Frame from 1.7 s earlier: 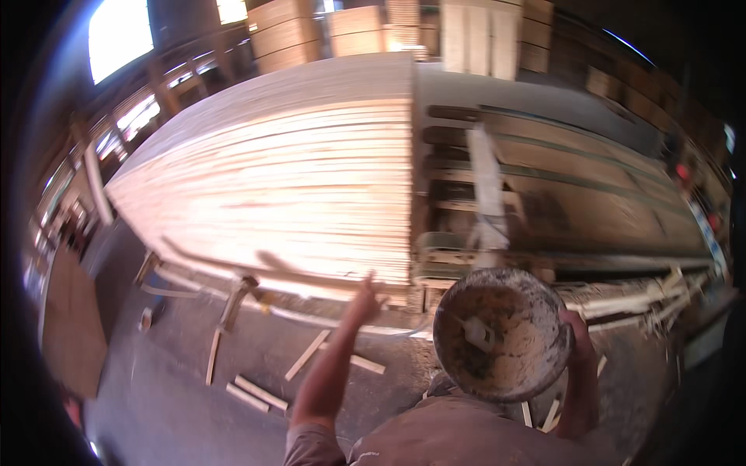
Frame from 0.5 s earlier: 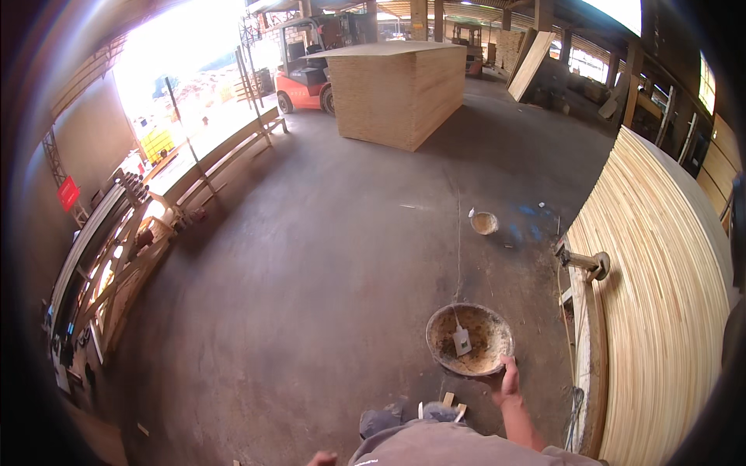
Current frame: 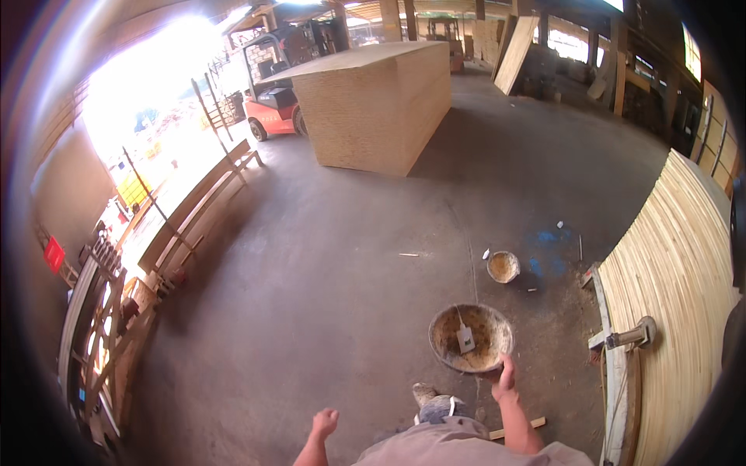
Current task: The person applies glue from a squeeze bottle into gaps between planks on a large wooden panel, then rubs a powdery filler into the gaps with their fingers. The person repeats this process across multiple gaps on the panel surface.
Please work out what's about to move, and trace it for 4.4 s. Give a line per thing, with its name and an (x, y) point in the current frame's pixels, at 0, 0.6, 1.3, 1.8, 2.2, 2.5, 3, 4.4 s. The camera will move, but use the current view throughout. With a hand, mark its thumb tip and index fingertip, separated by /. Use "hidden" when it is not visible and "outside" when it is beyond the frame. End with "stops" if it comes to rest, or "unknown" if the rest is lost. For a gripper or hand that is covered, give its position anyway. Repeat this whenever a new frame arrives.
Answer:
metal bowl of filler powder: (471, 339) (382, 181) (325, 73) (319, 61) (314, 64) stops
white glue squeeze bottle: (466, 338) (370, 180) hidden hidden hidden hidden hidden hidden
left hand: (338, 411)/(337, 415) (296, 311)/(296, 321) (269, 171)/(270, 173) (269, 104)/(267, 101) (279, 82)/(276, 81) stops
right hand: (506, 354)/(496, 346) (399, 173)/(392, 178) (332, 71)/(335, 68) (323, 53)/(328, 58) (318, 57)/(323, 61) (313, 56)/(316, 54) (317, 67)/(319, 66) (309, 62)/(310, 62)

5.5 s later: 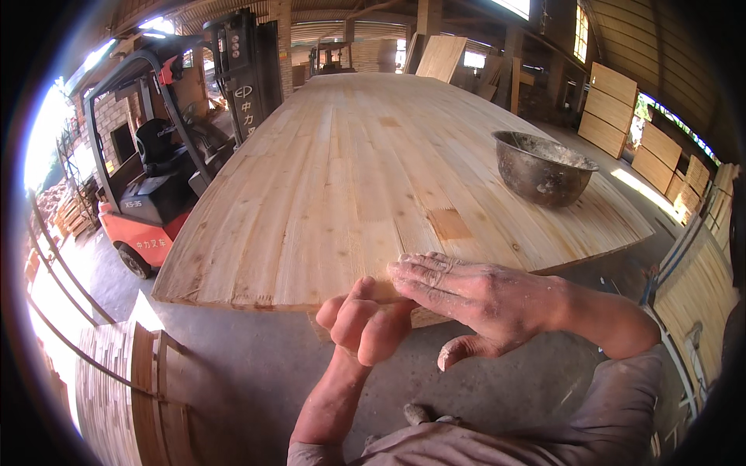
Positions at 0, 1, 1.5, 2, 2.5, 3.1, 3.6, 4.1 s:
white glue squeeze bottle: hidden hidden hidden hidden hidden (529, 143) (508, 216) (489, 220)
left hand: (414, 283)/(391, 309) (406, 286)/(391, 307) (405, 282)/(391, 319) (404, 287)/(389, 313) (383, 297)/(375, 315) (392, 291)/(373, 310) (396, 290)/(382, 309) (395, 284)/(385, 312)
right hand: (446, 365)/(418, 286) (426, 326)/(380, 240) (462, 332)/(416, 249) (464, 325)/(429, 228) (541, 256)/(526, 218) (524, 153)/(532, 150) (515, 222)/(505, 198) (505, 212)/(488, 203)

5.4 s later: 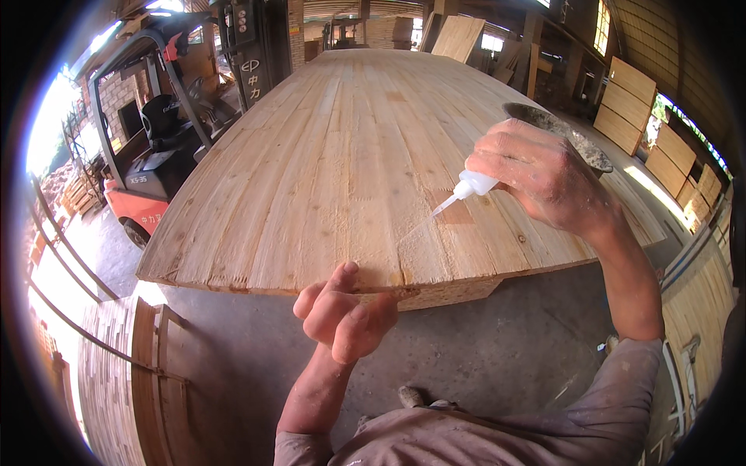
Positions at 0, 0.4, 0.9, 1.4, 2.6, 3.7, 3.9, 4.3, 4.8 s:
white glue squeeze bottle: (478, 182) (468, 170) (461, 154) (457, 150) (429, 139) stops
left hand: (391, 281)/(360, 307) (396, 284)/(361, 306) (390, 285)/(362, 310) (382, 286)/(363, 308) (379, 287)/(332, 297) (388, 281)/(349, 292) (378, 281)/(360, 299) (382, 279)/(354, 291) (384, 285)/(350, 297)
right hand: (501, 170)/(482, 165) (486, 166)/(471, 155) (474, 152)/(461, 142) (465, 148)/(459, 142) (547, 94)/(546, 97) (567, 185)/(559, 177) (568, 169)/(562, 161) (542, 199)/(537, 196) (492, 334)/(489, 242)

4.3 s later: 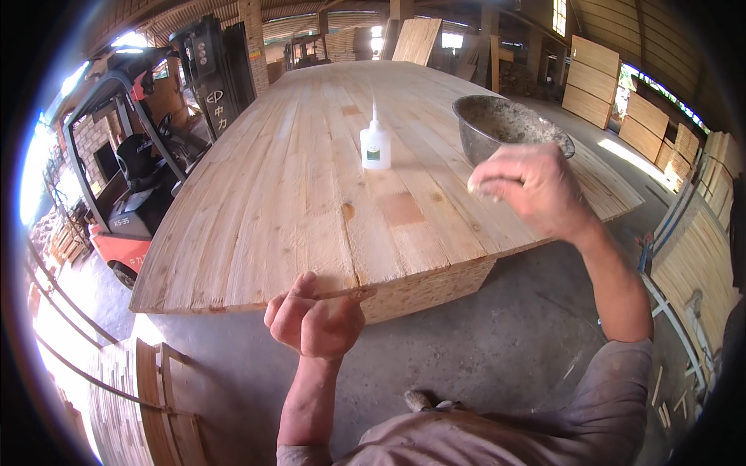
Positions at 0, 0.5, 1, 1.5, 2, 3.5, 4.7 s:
white glue squeeze bottle: (375, 147) (375, 147) (375, 147) (375, 147) (371, 143) (528, 199) (529, 175)
large wooden plank panel: (352, 163) (352, 163) (352, 163) (352, 163) (352, 163) (352, 163) (282, 201)
left hand: (344, 285)/(316, 298) (347, 290)/(313, 304) (345, 288)/(315, 304) (338, 285)/(303, 299) (340, 292)/(314, 307) (349, 292)/(312, 299) (374, 282)/(353, 274)
right hand: (487, 186)/(482, 183) (446, 322)/(438, 235) (442, 327)/(404, 226) (413, 180)/(433, 159) (349, 165)/(380, 127) (534, 214)/(518, 191) (532, 169)/(537, 149)

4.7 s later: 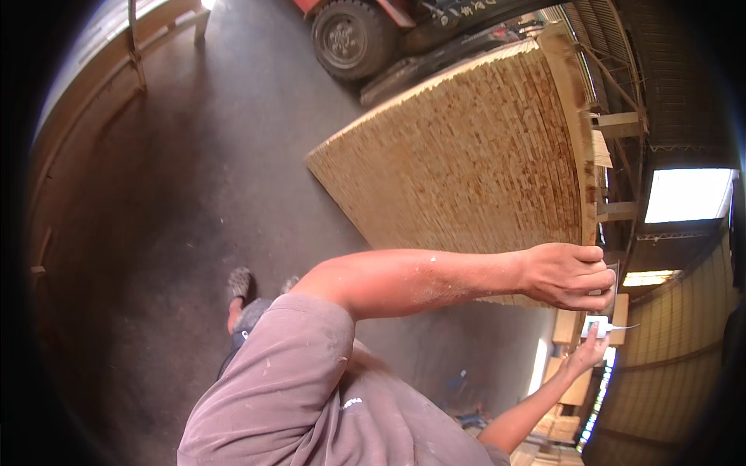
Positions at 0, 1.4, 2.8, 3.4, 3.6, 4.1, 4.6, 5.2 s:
white glue squeeze bottle: (596, 327) (592, 326) (597, 315) (599, 218) (595, 207) (593, 207) (593, 201) (587, 182)
large wooden plank panel: (583, 175) (563, 151) (581, 180) (576, 157) (571, 148) (572, 142) (569, 138) (571, 148)
left hand: (584, 295)/(601, 290) (581, 284)/(602, 283) (602, 108)/(576, 105) (557, 60)/(548, 53) (547, 60)/(540, 49) (557, 92)/(561, 84) (556, 101)/(565, 99) (551, 91)/(552, 83)
right hand: (595, 326)/(602, 322) (589, 320)/(604, 326) (596, 307)/(606, 315) (593, 212)/(604, 215) (590, 202)/(597, 203) (588, 201)/(596, 201) (589, 198)/(596, 198) (580, 178)/(590, 182)

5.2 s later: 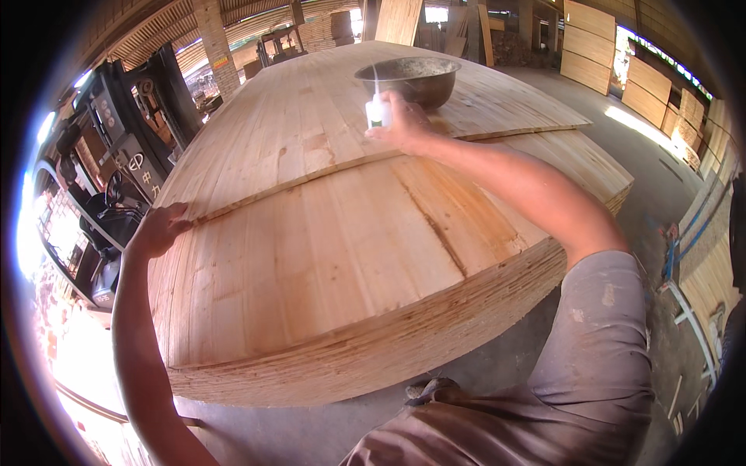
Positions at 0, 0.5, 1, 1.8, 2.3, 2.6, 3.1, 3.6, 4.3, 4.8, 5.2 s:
left hand: (189, 225)/(184, 209) (448, 322)/(412, 283) (456, 292)/(440, 281) (466, 276)/(448, 277) (455, 277)/(458, 283) (452, 280)/(453, 285) (449, 284)/(439, 294) (455, 280)/(434, 275) (459, 275)/(415, 266) stops
right hand: (369, 132)/(384, 98) (467, 231)/(451, 216) (477, 248)/(452, 209) (500, 257)/(514, 229) (489, 134)/(492, 122) (415, 77)/(416, 80) (414, 101)/(412, 99) (422, 173)/(416, 174) (519, 309)/(438, 271) (490, 265)/(415, 238) (467, 254)/(403, 218)

